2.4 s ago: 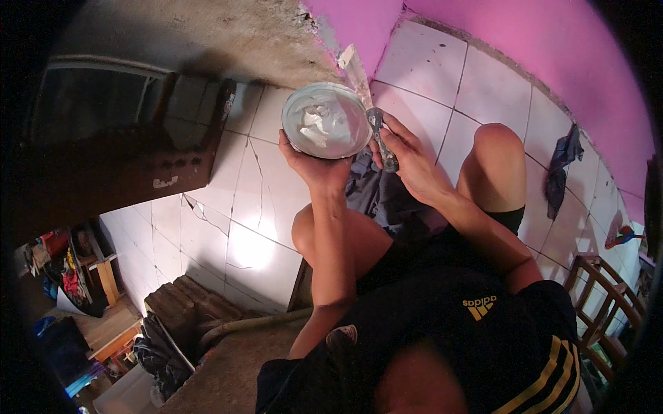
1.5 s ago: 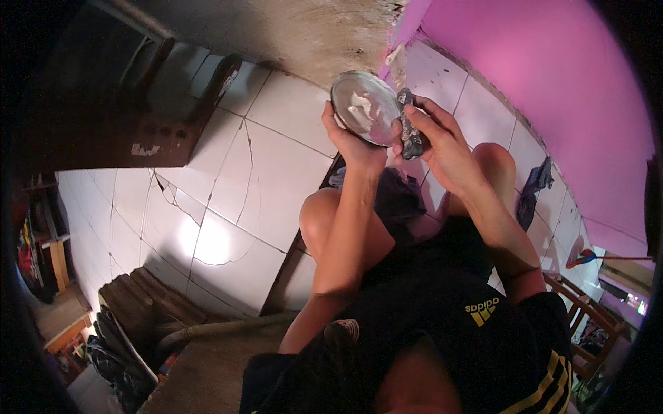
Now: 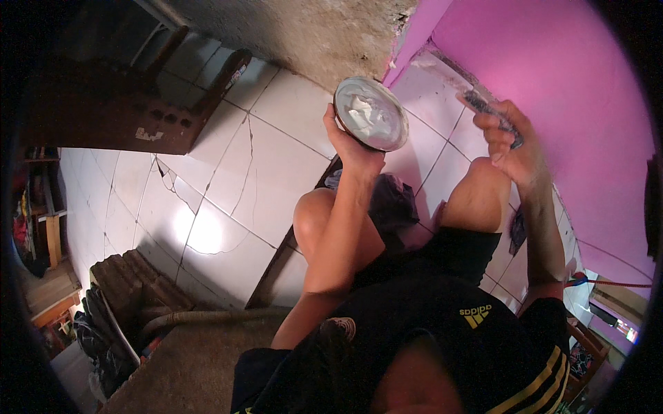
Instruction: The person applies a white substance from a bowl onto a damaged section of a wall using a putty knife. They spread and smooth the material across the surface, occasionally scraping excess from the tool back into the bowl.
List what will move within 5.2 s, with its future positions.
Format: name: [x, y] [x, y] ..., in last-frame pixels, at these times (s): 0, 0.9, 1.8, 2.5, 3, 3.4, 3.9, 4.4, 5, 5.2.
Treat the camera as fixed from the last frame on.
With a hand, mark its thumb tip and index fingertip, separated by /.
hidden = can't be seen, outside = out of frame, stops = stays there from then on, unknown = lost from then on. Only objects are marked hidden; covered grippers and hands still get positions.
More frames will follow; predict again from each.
round metal bowl of white putty: [370, 114] [365, 115] [365, 114] [362, 115] [364, 113] [363, 113] [361, 114] [361, 117] [353, 114] [354, 112]
putty knife with black handle: [471, 98] [441, 89] [447, 68] [429, 93] [430, 84] [434, 56] [443, 47] [415, 112] [392, 103] [396, 104]
left hand: [330, 108]/[360, 91] [323, 109]/[354, 91] [324, 109]/[354, 91] [320, 111]/[351, 92] [321, 108]/[352, 92] [322, 110]/[351, 92] [319, 110]/[349, 91] [321, 111]/[350, 95] [314, 115]/[348, 101] [318, 114]/[350, 101]
right hand: [498, 102]/[468, 101] [467, 84]/[454, 94] [481, 69]/[466, 70] [449, 89]/[428, 97] [453, 78]/[434, 88] [455, 39]/[431, 54] [466, 36]/[435, 50] [429, 112]/[411, 115] [401, 103]/[383, 103] [407, 101]/[388, 102]

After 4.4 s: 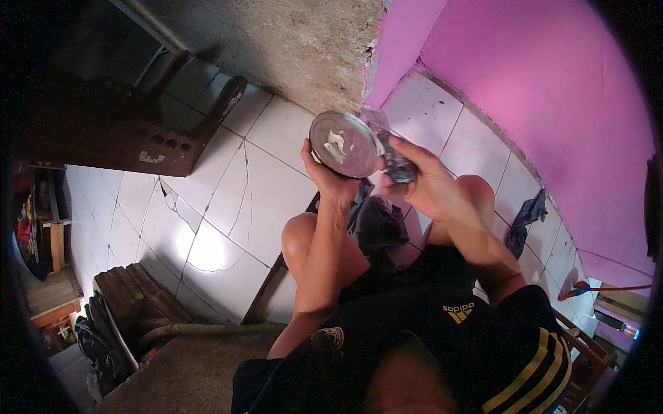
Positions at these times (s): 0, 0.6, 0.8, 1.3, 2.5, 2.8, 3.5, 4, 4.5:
putty knife with black handle: [385, 141] [364, 134] [366, 135] [389, 121] [412, 78] [406, 65] [422, 70] [409, 86] [415, 61]
right hand: [399, 140]/[383, 144] [372, 134]/[356, 134] [376, 132]/[360, 133] [406, 116]/[387, 118] [428, 56]/[416, 76] [420, 38]/[398, 69] [446, 52]/[427, 70] [427, 65]/[422, 85] [439, 39]/[427, 58]

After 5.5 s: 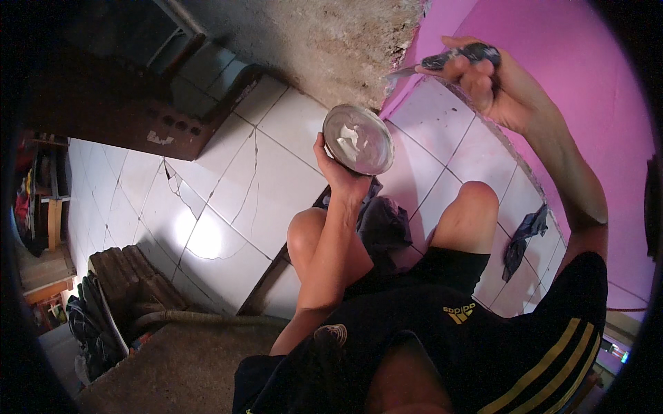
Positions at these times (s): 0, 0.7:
putty knife with black handle: [436, 63] [411, 107]
right hand: [461, 41]/[444, 63] [423, 94]/[411, 101]

